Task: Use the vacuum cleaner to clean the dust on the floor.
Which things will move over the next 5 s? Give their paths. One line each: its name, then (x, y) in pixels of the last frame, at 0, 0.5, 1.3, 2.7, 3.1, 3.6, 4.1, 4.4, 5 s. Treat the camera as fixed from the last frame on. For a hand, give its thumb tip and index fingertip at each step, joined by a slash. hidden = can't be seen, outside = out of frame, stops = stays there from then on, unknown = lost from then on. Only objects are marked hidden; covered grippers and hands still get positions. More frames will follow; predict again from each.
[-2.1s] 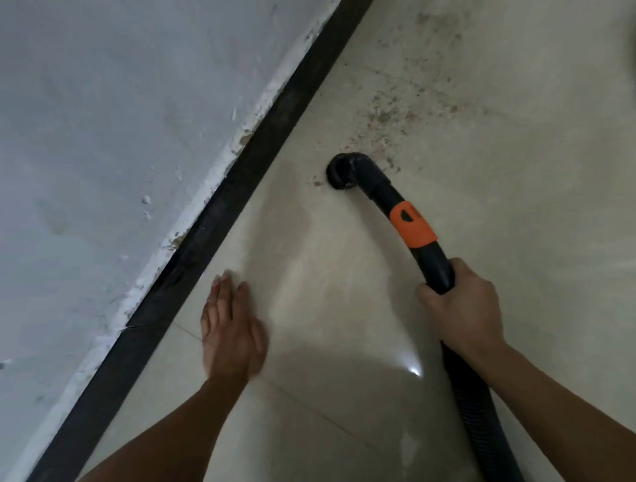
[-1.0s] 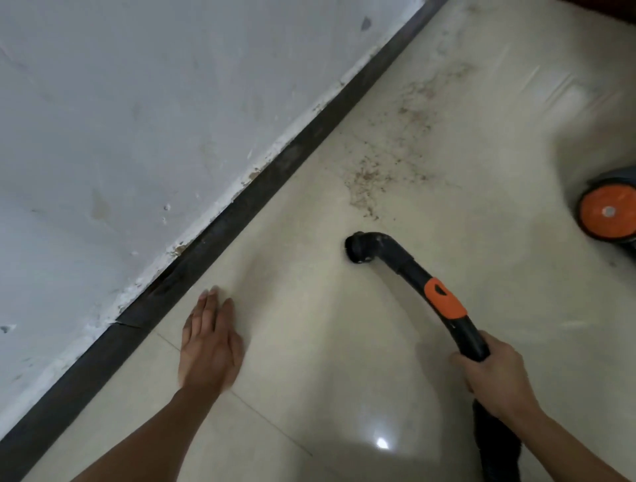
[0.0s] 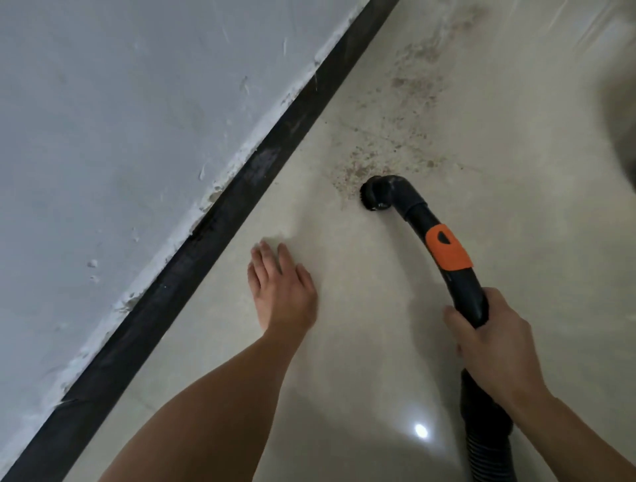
black vacuum hose wand with orange collar and brush nozzle: (448, 248) (413, 223) (365, 205) (516, 193) (481, 175) (423, 130) (369, 183) (479, 178) (500, 148)
left hand: (297, 266)/(276, 245) (296, 265)/(277, 245) (296, 264)/(276, 245) (297, 267)/(277, 248) (297, 266)/(277, 250) (297, 264)/(277, 248) (297, 263)/(277, 246) (299, 265)/(280, 244) (351, 180)/(324, 167)
right hand: (448, 311)/(460, 305) (418, 278)/(429, 270) (384, 261)/(392, 252) (508, 253)/(522, 253) (477, 236)/(490, 232) (436, 179)/(446, 170) (396, 232)/(406, 219) (491, 235)/(503, 231) (501, 194)/(517, 196)

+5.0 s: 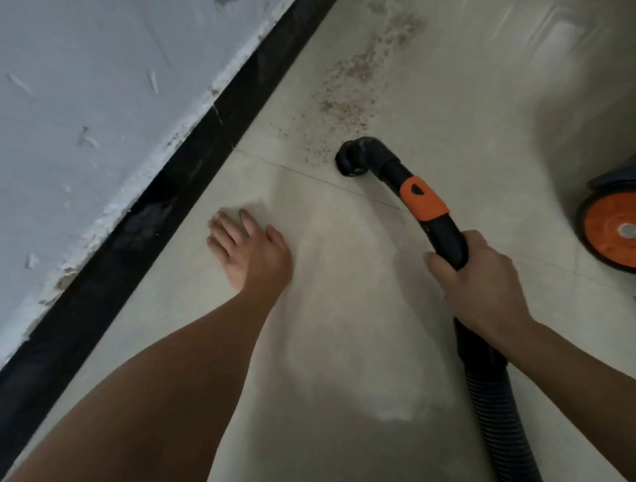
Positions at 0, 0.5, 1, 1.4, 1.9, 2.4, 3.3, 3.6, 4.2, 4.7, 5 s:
black vacuum hose wand with orange collar and brush nozzle: (423, 200) (383, 167) (324, 127) (339, 175) (441, 221) (568, 201) (435, 174) (419, 112) (383, 87) (379, 111) (417, 158)
left hand: (267, 230)/(238, 213) (268, 227)/(234, 210) (267, 224)/(235, 209) (266, 228)/(235, 213) (264, 229)/(236, 216) (289, 183)/(260, 172) (292, 180)/(266, 175) (291, 181)/(264, 172) stops
right hand: (427, 254)/(445, 256) (392, 214)/(406, 207) (339, 182)/(350, 176) (364, 227)/(372, 217) (458, 284)/(474, 269) (555, 268)/(572, 271) (456, 224)/(467, 209) (439, 162)/(451, 150) (402, 133)/(413, 125) (409, 155)/(417, 141) (450, 202)/(463, 189)

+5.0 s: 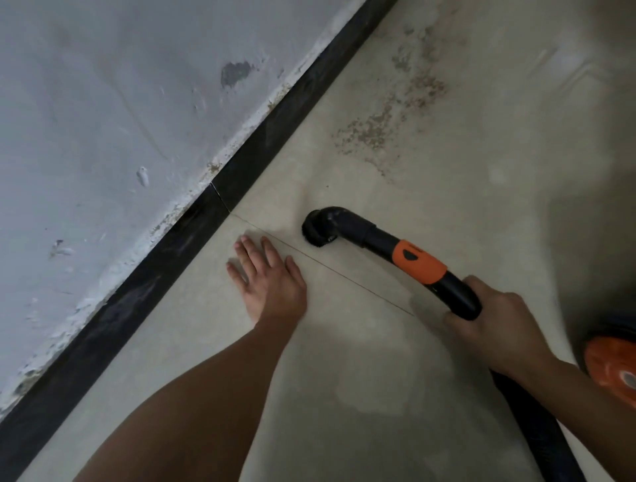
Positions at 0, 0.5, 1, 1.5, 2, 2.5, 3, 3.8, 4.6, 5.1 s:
black vacuum hose wand with orange collar and brush nozzle: (418, 262) (550, 256) (446, 165) (400, 110) (461, 153) (455, 199) (473, 155) (390, 123) (418, 154) (483, 163)
left hand: (286, 258)/(257, 239) (303, 214)/(281, 197) (306, 207)/(281, 193) stops
right hand: (447, 318)/(462, 313) (549, 296)/(560, 303) (457, 195)/(458, 197) (404, 136)/(407, 145) (475, 185)/(474, 186) (478, 230)/(476, 223) (473, 187)/(477, 199) (399, 150)/(406, 153) (425, 190)/(436, 190) (489, 194)/(498, 205)

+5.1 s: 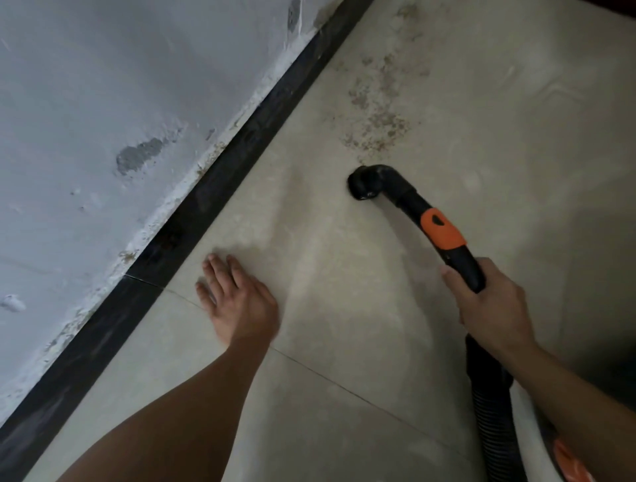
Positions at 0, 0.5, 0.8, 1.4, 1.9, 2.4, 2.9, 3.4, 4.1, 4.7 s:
black vacuum hose wand with orange collar and brush nozzle: (442, 230) (421, 186) (401, 157) (358, 137) (344, 193) (518, 255) (539, 387) hidden hidden hidden
grey canister vacuum cleaner with orange wheels and knobs: (601, 447) (601, 447) (601, 447) (601, 447) (601, 447) (601, 447) (601, 447) (601, 447) (601, 447) outside
left hand: (249, 278)/(223, 259) (249, 278)/(223, 259) (251, 279)/(224, 260) (251, 278)/(225, 260) (250, 279)/(225, 260) (252, 282)/(230, 259) (294, 459)/(290, 416) unknown
right hand: (448, 268)/(460, 276) (423, 220)/(433, 229) (402, 189)/(414, 198) (363, 170)/(376, 176) (359, 233)/(373, 231) (506, 301)/(525, 308) (567, 473)/(589, 461) unknown

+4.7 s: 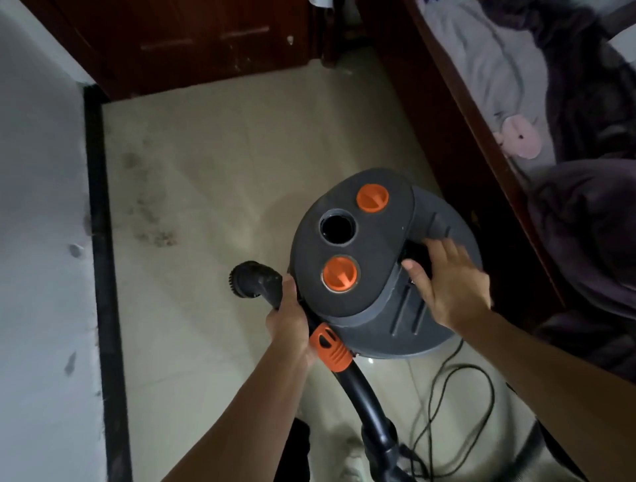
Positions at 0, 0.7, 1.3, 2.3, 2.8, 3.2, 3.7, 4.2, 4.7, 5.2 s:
black vacuum hose wand with orange collar and brush nozzle: (331, 348) (293, 169) (287, 119) (189, 248) (233, 229) (219, 254) (203, 247) (193, 238) (171, 235) (141, 237)
grey canister vacuum cleaner with orange wheels and knobs: (383, 266) (359, 161) (349, 142) (324, 150) stops
left hand: (297, 276)/(308, 292) (261, 114)/(271, 132) (258, 74)/(265, 91) (146, 241)/(163, 248) (156, 291)/(156, 293) (161, 297)/(157, 292) stops
right hand: (407, 259)/(424, 245) (343, 73)/(371, 78) (336, 17)/(361, 33) (196, 264)/(200, 255) (238, 243)/(241, 240) (225, 270)/(225, 265) (211, 262)/(210, 257) (202, 253)/(200, 248) (182, 248)/(180, 243) (154, 249)/(154, 244)

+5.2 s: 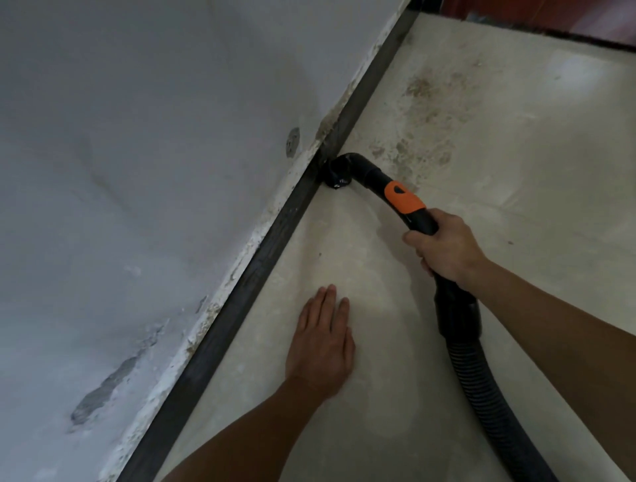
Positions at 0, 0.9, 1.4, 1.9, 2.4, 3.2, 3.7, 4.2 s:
black vacuum hose wand with orange collar and brush nozzle: (403, 198) (601, 339) (569, 300) (623, 281) (505, 207) (479, 240) (454, 211) (428, 188)
left hand: (347, 329)/(341, 302) (322, 323)/(323, 307) (355, 290)/(343, 274) stops
right hand: (406, 235)/(411, 225) (600, 402)/(610, 394) (562, 356)/(575, 348) (597, 323)/(611, 327) (495, 247)/(506, 247) (482, 284)/(492, 271) (455, 253)/(468, 245) (429, 227)/(439, 219)

